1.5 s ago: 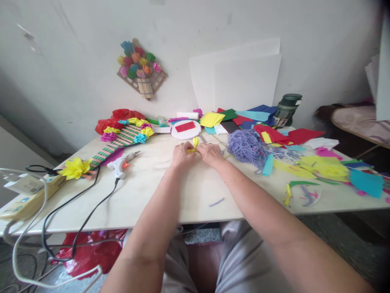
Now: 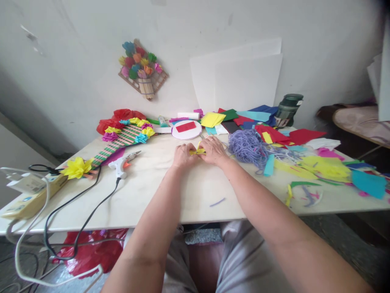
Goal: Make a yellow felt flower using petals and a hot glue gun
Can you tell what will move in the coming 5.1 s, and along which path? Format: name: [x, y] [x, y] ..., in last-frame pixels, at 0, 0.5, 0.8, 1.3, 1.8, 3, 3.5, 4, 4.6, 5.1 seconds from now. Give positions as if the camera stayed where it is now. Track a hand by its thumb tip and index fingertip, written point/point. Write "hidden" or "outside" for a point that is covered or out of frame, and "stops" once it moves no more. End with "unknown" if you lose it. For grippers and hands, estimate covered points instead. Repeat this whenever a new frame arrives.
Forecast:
left hand: [195, 155]/[195, 152] [196, 154]/[195, 151] [195, 154]/[195, 150] [194, 151]/[195, 149] [195, 151]/[195, 150] [196, 151]/[196, 152] [196, 153]/[197, 152] [195, 150]/[195, 148] [196, 153]/[196, 149] [195, 145]/[188, 144]

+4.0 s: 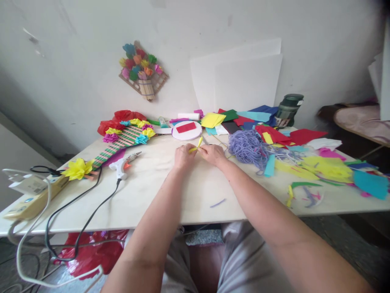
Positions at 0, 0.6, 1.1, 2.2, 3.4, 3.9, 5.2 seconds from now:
yellow petal flower: [197, 146] [200, 155] [197, 148] [198, 146] [197, 145] [197, 141] [198, 146]
left hand: [195, 150]/[195, 148] [196, 154]/[197, 149] [195, 145]/[189, 144] [197, 153]/[197, 154] [201, 149]/[197, 148] [192, 147]/[192, 140] [198, 150]/[196, 148]
right hand: [200, 148]/[202, 150] [202, 150]/[199, 149] [204, 149]/[203, 148] [204, 149]/[202, 151] [204, 149]/[203, 150] [200, 146]/[199, 148] [205, 145]/[205, 137]

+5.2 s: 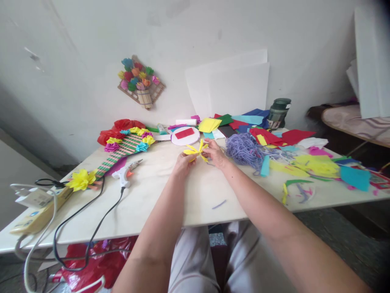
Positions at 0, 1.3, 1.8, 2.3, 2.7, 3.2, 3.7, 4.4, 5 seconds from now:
left hand: [198, 155]/[196, 153] [194, 157]/[192, 153] [197, 157]/[195, 154] [195, 156]/[190, 152] [197, 157]/[195, 153] [186, 148]/[186, 145] [194, 154]/[192, 157] [192, 153]/[193, 153] [194, 155]/[193, 154]
right hand: [203, 149]/[203, 142] [199, 155]/[198, 153] [200, 155]/[198, 153] [199, 154]/[198, 154] [200, 153]/[199, 155] [201, 153]/[199, 152] [199, 155]/[196, 154] [203, 147]/[203, 147] [202, 149]/[200, 150]

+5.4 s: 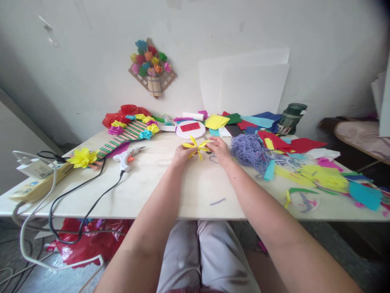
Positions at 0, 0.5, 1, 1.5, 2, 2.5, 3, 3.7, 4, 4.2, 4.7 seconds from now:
right hand: [207, 143]/[209, 139] [207, 144]/[207, 143] [209, 143]/[210, 142] [206, 144]/[207, 145] [206, 145]/[208, 146] [207, 147]/[209, 148] [207, 148]/[206, 150] [207, 146]/[206, 144] [205, 147]/[205, 146] [205, 147]/[206, 149] [204, 145]/[203, 147]

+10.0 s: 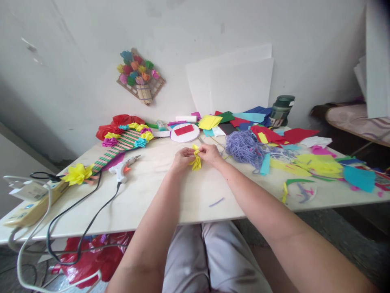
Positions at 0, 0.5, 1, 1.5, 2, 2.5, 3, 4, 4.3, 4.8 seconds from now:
right hand: [197, 153]/[197, 154] [199, 152]/[200, 152] [203, 151]/[204, 149] [201, 154]/[199, 152] stops

